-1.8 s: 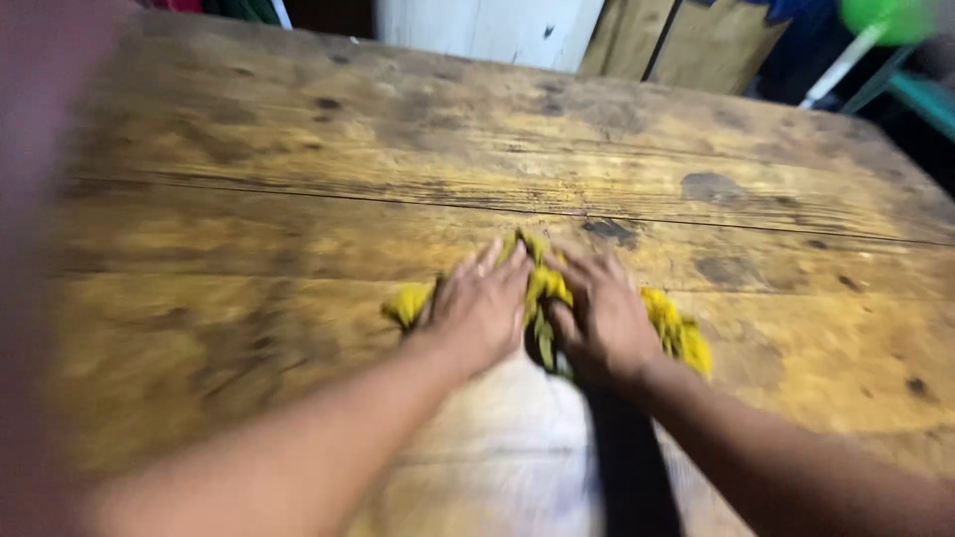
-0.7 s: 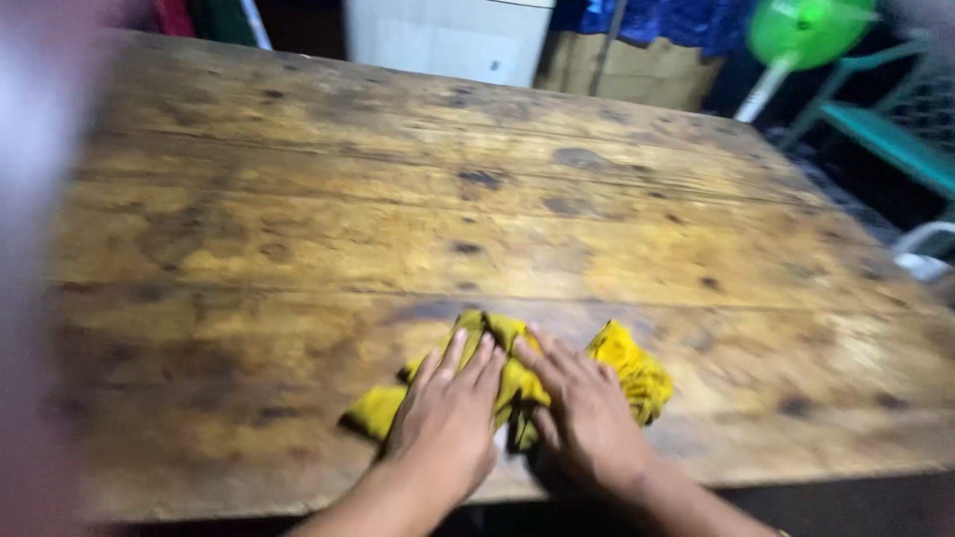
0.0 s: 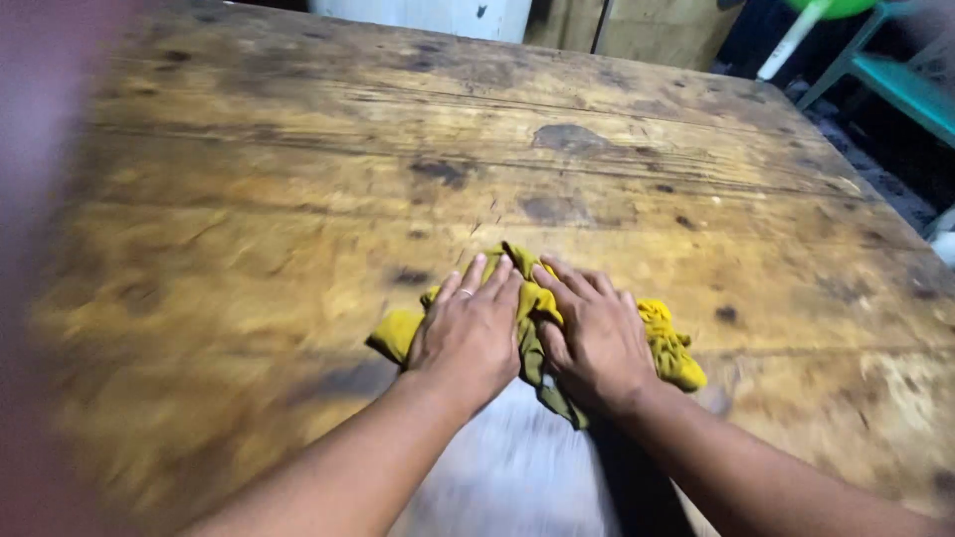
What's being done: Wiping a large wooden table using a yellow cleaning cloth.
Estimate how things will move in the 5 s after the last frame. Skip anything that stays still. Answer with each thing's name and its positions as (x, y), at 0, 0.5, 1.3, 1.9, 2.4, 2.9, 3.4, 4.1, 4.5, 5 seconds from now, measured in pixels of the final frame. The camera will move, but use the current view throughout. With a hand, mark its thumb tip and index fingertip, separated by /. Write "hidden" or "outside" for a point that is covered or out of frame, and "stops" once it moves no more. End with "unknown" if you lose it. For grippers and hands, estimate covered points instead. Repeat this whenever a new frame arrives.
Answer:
yellow cleaning cloth: (533, 310) (542, 162) (684, 506) (734, 409) (691, 213) (713, 238) (864, 501) (791, 284) (747, 193) (823, 289)
left hand: (507, 328)/(510, 276) (523, 169)/(521, 138) outside/(653, 462) (706, 425)/(699, 356) (680, 225)/(667, 187) (694, 259)/(692, 210) outside/(833, 458) (782, 291)/(772, 252) (734, 204)/(729, 171) (796, 310)/(800, 263)
right hand: (547, 331)/(537, 268) (548, 168)/(543, 138) outside/(686, 447) (748, 427)/(734, 358) (700, 220)/(691, 185) (725, 257)/(723, 207) (891, 530)/(883, 452) (802, 291)/(795, 250) (758, 195)/(752, 171) (840, 308)/(830, 263)

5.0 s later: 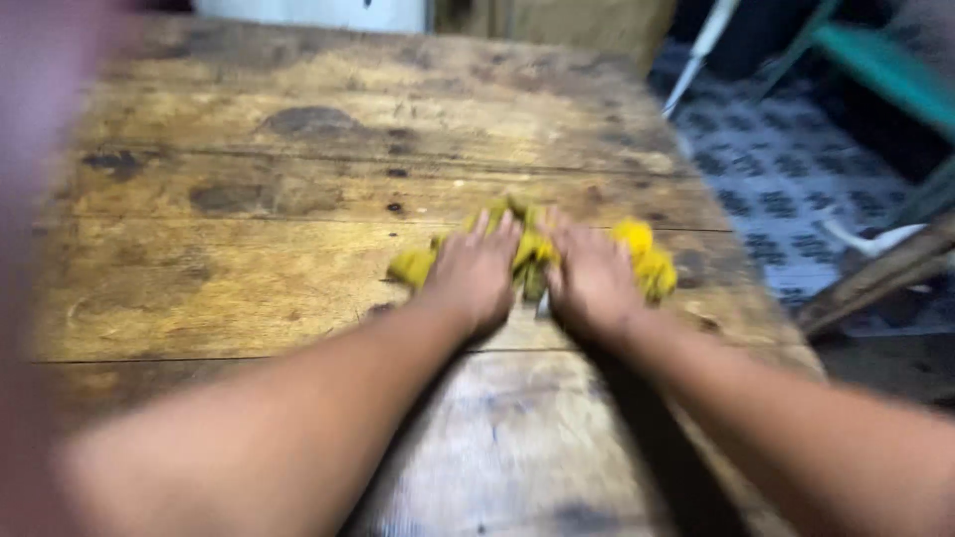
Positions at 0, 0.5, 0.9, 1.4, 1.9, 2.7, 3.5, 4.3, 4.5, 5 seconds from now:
yellow cleaning cloth: (531, 252) (525, 515) (548, 353) (554, 174) (524, 250) outside (365, 146) (279, 436) outside outside
left hand: (497, 275)/(513, 225) outside/(504, 468) (518, 371)/(529, 315) (541, 183)/(540, 150) (490, 279)/(505, 227) outside/(279, 522) (354, 156)/(348, 123) (229, 505)/(260, 403) outside outside/(117, 471)
right hand: (547, 272)/(540, 222) outside/(541, 451) (562, 371)/(554, 305) (560, 176)/(560, 144) (535, 267)/(532, 217) outside/(296, 526) (371, 148)/(363, 117) (320, 476)/(287, 397) outside outside/(143, 470)

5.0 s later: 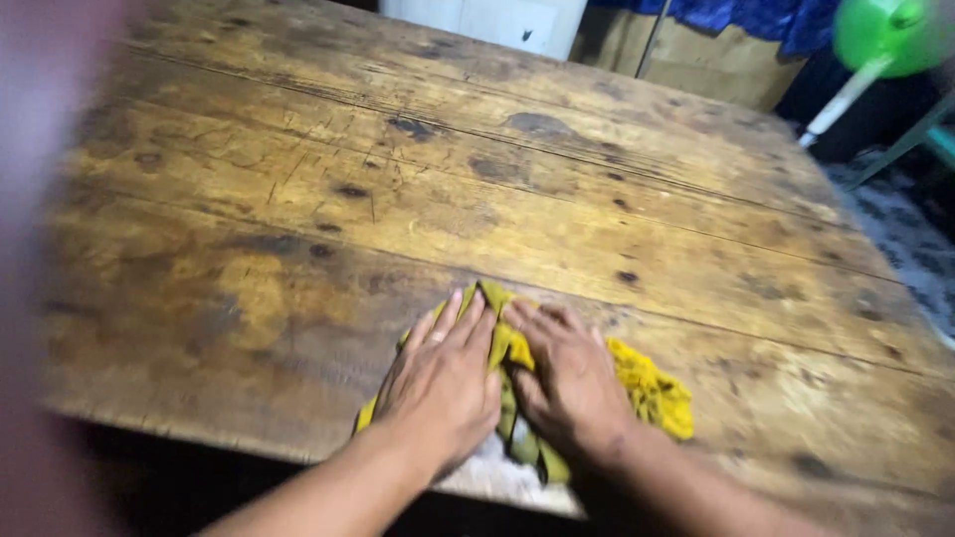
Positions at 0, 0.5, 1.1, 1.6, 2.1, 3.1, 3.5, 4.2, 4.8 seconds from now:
yellow cleaning cloth: (509, 355) (499, 146) (493, 164) (357, 404) (367, 283) (406, 131) (308, 293) (268, 260) (337, 92)
left hand: (492, 375)/(486, 305) (492, 155)/(484, 122) (476, 181)/(478, 136) (311, 440)/(341, 352) (350, 300)/(351, 240) (385, 146)/(392, 105) (282, 314)/(302, 251) (248, 278)/(268, 220) (336, 102)/(333, 72)
right hand: (522, 375)/(511, 306) (502, 158)/(500, 130) (500, 183)/(497, 142) (379, 447)/(375, 355) (375, 306)/(373, 243) (415, 145)/(420, 111) (310, 320)/(321, 258) (259, 276)/(278, 225) (334, 100)/(346, 80)

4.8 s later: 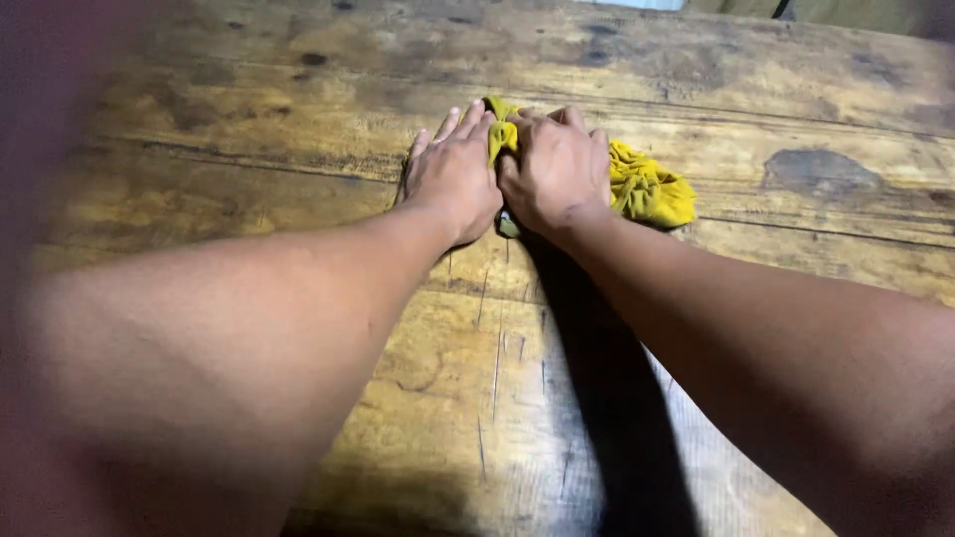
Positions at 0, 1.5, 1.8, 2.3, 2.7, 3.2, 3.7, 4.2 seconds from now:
yellow cleaning cloth: (501, 146) (196, 532) (279, 250) (297, 163) (170, 480) outside outside (158, 155)
left hand: (504, 163)/(486, 109) outside/(191, 453) (288, 279)/(270, 212) (278, 189)/(282, 124) (148, 512)/(176, 410) outside outside (159, 188)/(152, 123)
right hand: (505, 164)/(513, 123) outside/(173, 497) (269, 278)/(275, 215) (289, 188)/(302, 139) (158, 532)/(163, 445) outside outside (143, 180)/(150, 127)

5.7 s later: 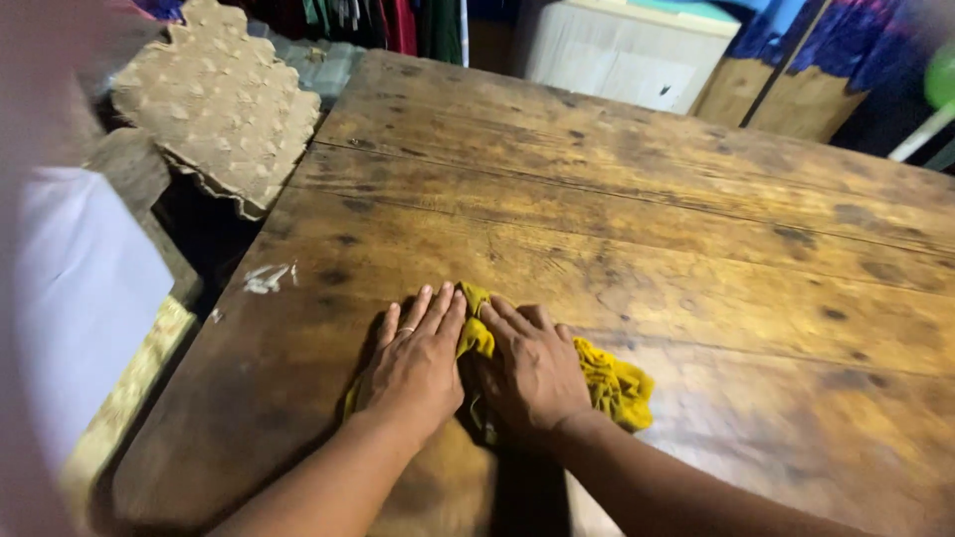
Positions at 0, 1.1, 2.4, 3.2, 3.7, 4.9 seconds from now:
yellow cleaning cloth: (476, 343) (435, 262) (662, 325) (671, 231) (822, 473) (800, 238)
left hand: (445, 354)/(455, 294) (414, 286)/(425, 235) (640, 337)/(640, 285) (655, 247)/(660, 205) (795, 501)/(797, 419) (790, 247)/(784, 215)
right hand: (478, 368)/(481, 304) (448, 275)/(445, 234) (669, 341)/(665, 283) (678, 245)/(681, 208) (832, 503)/(829, 426) (809, 247)/(809, 220)

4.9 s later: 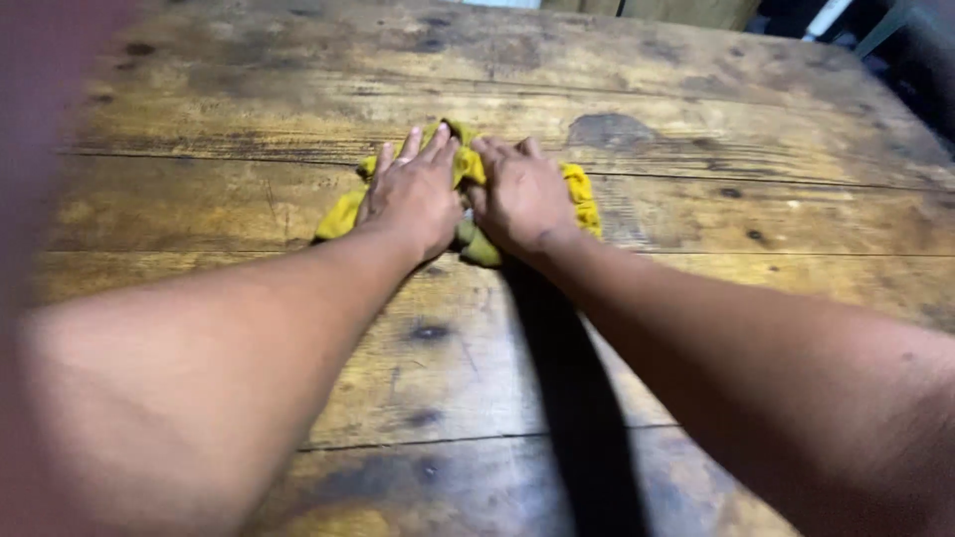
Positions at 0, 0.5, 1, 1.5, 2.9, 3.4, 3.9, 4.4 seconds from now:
yellow cleaning cloth: (467, 176) (540, 406) outside (672, 355) outside outside (846, 311) (790, 190)
left hand: (451, 193)/(448, 137) (504, 434)/(514, 344) outside (652, 375)/(642, 298) outside/(854, 520) outside/(879, 513) (834, 329)/(825, 261) (776, 203)/(766, 151)
right hand: (471, 190)/(475, 142) (556, 450)/(554, 359) outside (683, 379)/(680, 308) outside/(900, 524) outside/(920, 527) (850, 323)/(849, 267) (809, 194)/(797, 167)

